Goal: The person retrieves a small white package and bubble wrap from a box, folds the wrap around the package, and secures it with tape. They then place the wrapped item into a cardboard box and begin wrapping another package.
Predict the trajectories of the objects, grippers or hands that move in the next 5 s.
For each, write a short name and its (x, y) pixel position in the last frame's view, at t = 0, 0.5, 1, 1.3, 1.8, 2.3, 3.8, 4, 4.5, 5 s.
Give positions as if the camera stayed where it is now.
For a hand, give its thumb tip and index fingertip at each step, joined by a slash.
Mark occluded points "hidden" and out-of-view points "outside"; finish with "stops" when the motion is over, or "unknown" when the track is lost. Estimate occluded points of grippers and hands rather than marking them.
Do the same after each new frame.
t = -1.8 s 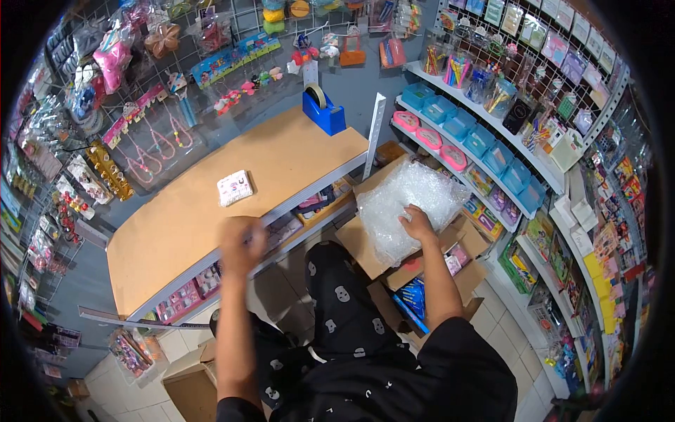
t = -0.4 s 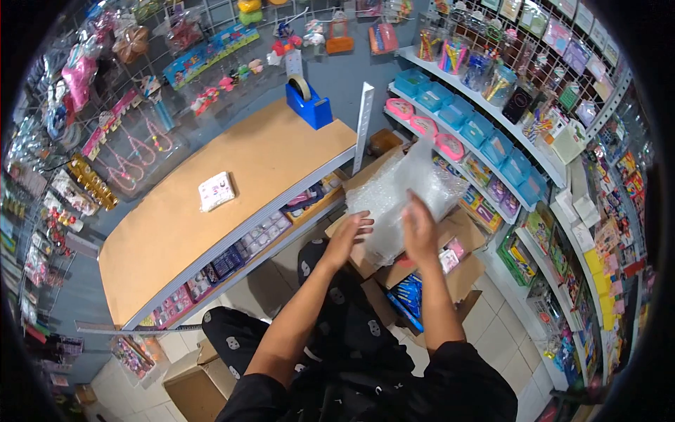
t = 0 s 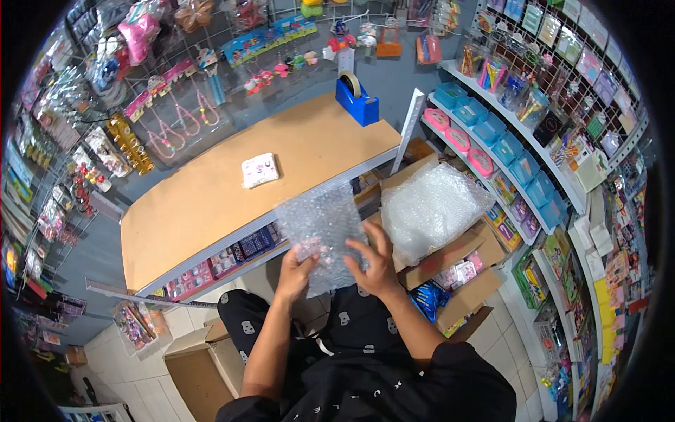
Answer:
bubble wrap sheet: (322, 234) (246, 250) (202, 208) (220, 193) stops
cardboard box of goods and packing material: (438, 261) (438, 261) (438, 261) (438, 261) (438, 261) (438, 261) (436, 266) (432, 267) (435, 264) (381, 315)
small dark cutter: hidden hidden (272, 215) (320, 235) hidden hidden hidden hidden hidden hidden
left hand: (317, 255)/(318, 240) (250, 276)/(243, 255) (198, 236)/(192, 220) (191, 212)/(171, 197) (195, 218)/(203, 205) (196, 215)/(202, 205) (194, 216)/(201, 204) (195, 216)/(202, 204) (198, 216)/(204, 206) (205, 213)/(197, 202)
right hand: (346, 259)/(351, 242) (287, 253)/(285, 228) (262, 231)/(268, 207) (316, 242)/(321, 228) (375, 284)/(374, 279) (380, 288)/(382, 284) (396, 263)/(390, 265) (397, 268)/(390, 270) (399, 267)/(390, 271) (345, 285)/(361, 282)

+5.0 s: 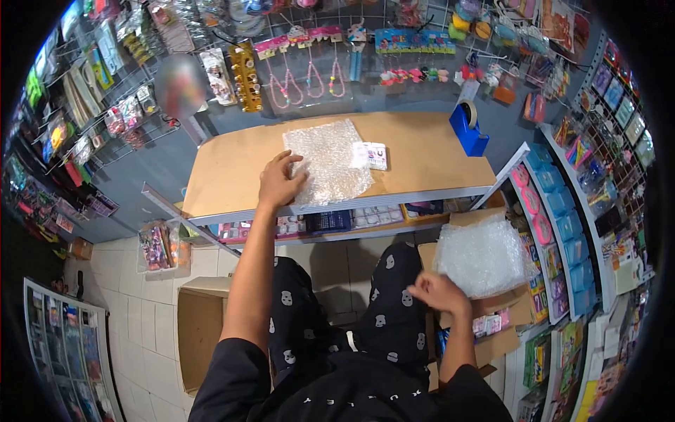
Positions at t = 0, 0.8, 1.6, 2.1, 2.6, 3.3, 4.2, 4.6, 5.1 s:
bubble wrap sheet: (327, 161) (330, 163) (321, 164) (336, 172) (333, 165) (339, 166) (338, 165) (335, 165) (317, 165)
small white printed package: (369, 155) (387, 150) (350, 174) (364, 149) (337, 161) (337, 161) (340, 163) (339, 162) (332, 163)
left hand: (304, 172)/(299, 160) (315, 184)/(306, 166) (306, 177)/(305, 166) (310, 180)/(309, 167) (316, 187)/(307, 169) (331, 165)/(322, 149) (332, 174)/(324, 157) stops
right hand: (409, 290)/(422, 293) (384, 159)/(395, 145) (359, 189)/(361, 173) (370, 164)/(376, 148) (345, 172)/(347, 153) (381, 155)/(391, 156) (383, 167)/(397, 171) (370, 152)/(374, 160) (337, 149)/(342, 154)

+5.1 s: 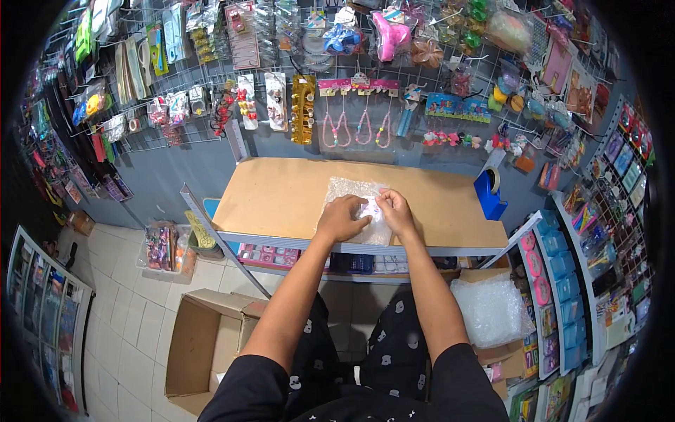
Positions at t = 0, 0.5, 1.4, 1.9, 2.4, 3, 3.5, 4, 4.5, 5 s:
bubble wrap sheet: (358, 209) (359, 209) (360, 210) (363, 211) (370, 227) stops
left hand: (369, 219)/(364, 203) (366, 219)/(365, 203) (369, 214)/(364, 201) (358, 207)/(362, 190) (360, 223)/(368, 208) (362, 225)/(365, 212) (359, 221)/(352, 204) stops
right hand: (376, 197)/(378, 202) (376, 214)/(375, 200) (383, 216)/(383, 210) (383, 217)/(382, 210) (412, 197)/(409, 192) (391, 211)/(392, 204) (381, 224)/(385, 211) (379, 227)/(381, 216) (381, 224)/(385, 216) (380, 219)/(388, 202)

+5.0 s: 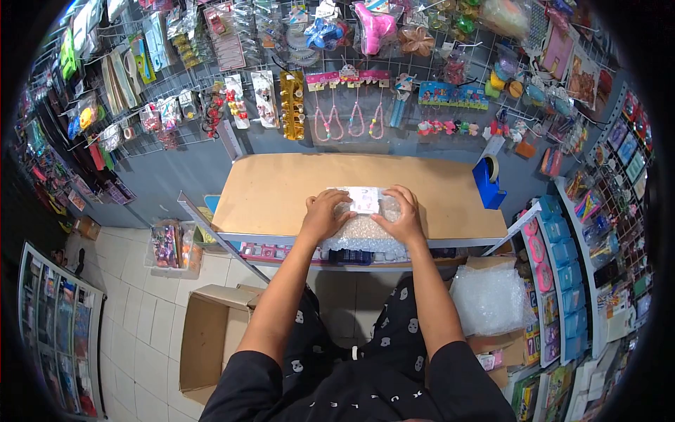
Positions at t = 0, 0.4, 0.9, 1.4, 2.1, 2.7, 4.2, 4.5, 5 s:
bubble wrap sheet: (363, 223) (363, 222) (368, 221) (365, 210) (363, 206) (363, 205) (375, 207) (377, 208) (371, 210)
small white printed package: (363, 199) (362, 200) (363, 202) (364, 206) (366, 206) (366, 205) (373, 206) stops
left hand: (353, 215)/(348, 201) (353, 218)/(353, 206) (361, 210)/(358, 207) (372, 193)/(360, 198) (359, 211)/(350, 207) (354, 195)/(353, 196) (361, 191)/(366, 184) (361, 200)/(366, 200) (357, 212)/(361, 207)
right hand: (374, 214)/(382, 196) (371, 220)/(377, 203) (382, 245)/(383, 239) (377, 199)/(380, 196) (376, 189)/(380, 189) (381, 191)/(388, 197) (380, 197)/(395, 189) (387, 188)/(400, 186) (384, 197)/(387, 193)

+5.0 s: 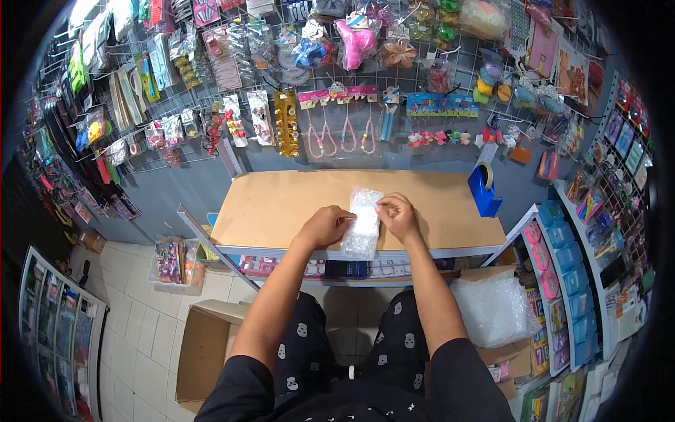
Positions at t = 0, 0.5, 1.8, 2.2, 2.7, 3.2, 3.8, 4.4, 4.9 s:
bubble wrap sheet: (363, 223) (360, 222) (360, 221) (360, 219) (360, 214) (360, 213) (361, 214) (363, 211) (367, 209)
left hand: (349, 225)/(354, 220) (347, 227)/(349, 218) (348, 239)/(353, 225) (347, 239)/(353, 224) (343, 234)/(345, 230) (352, 235)/(341, 235) (352, 223)/(346, 223) (351, 221)/(346, 216) (352, 220)/(346, 217)
right hand: (375, 209)/(378, 205) (369, 220)/(371, 212) (375, 256)/(355, 241) (367, 250)/(359, 242) (364, 231)/(364, 229) (367, 226)/(367, 223) (369, 219)/(377, 225) (370, 220)/(378, 221) (368, 229)/(369, 226)

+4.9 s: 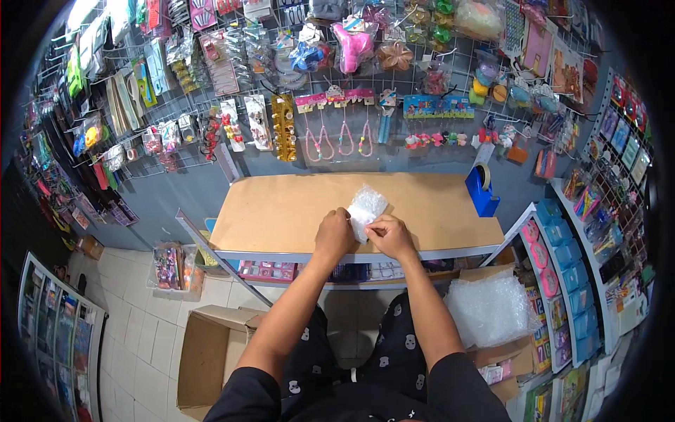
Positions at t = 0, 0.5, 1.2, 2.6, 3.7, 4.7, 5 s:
bubble wrap sheet: (366, 212) (367, 220) (363, 238) (361, 240) (362, 231) stops
left hand: (351, 223)/(345, 220) (348, 227)/(348, 221) (352, 232)/(356, 222) (339, 258)/(362, 245) (357, 248)/(354, 235) (352, 233)/(348, 228) (350, 232)/(348, 227)
right hand: (367, 231)/(368, 228) (376, 220)/(382, 205) (370, 231)/(370, 227) (385, 257)/(365, 248) (372, 241)/(373, 236) (371, 230)/(376, 232) (371, 231)/(375, 228)

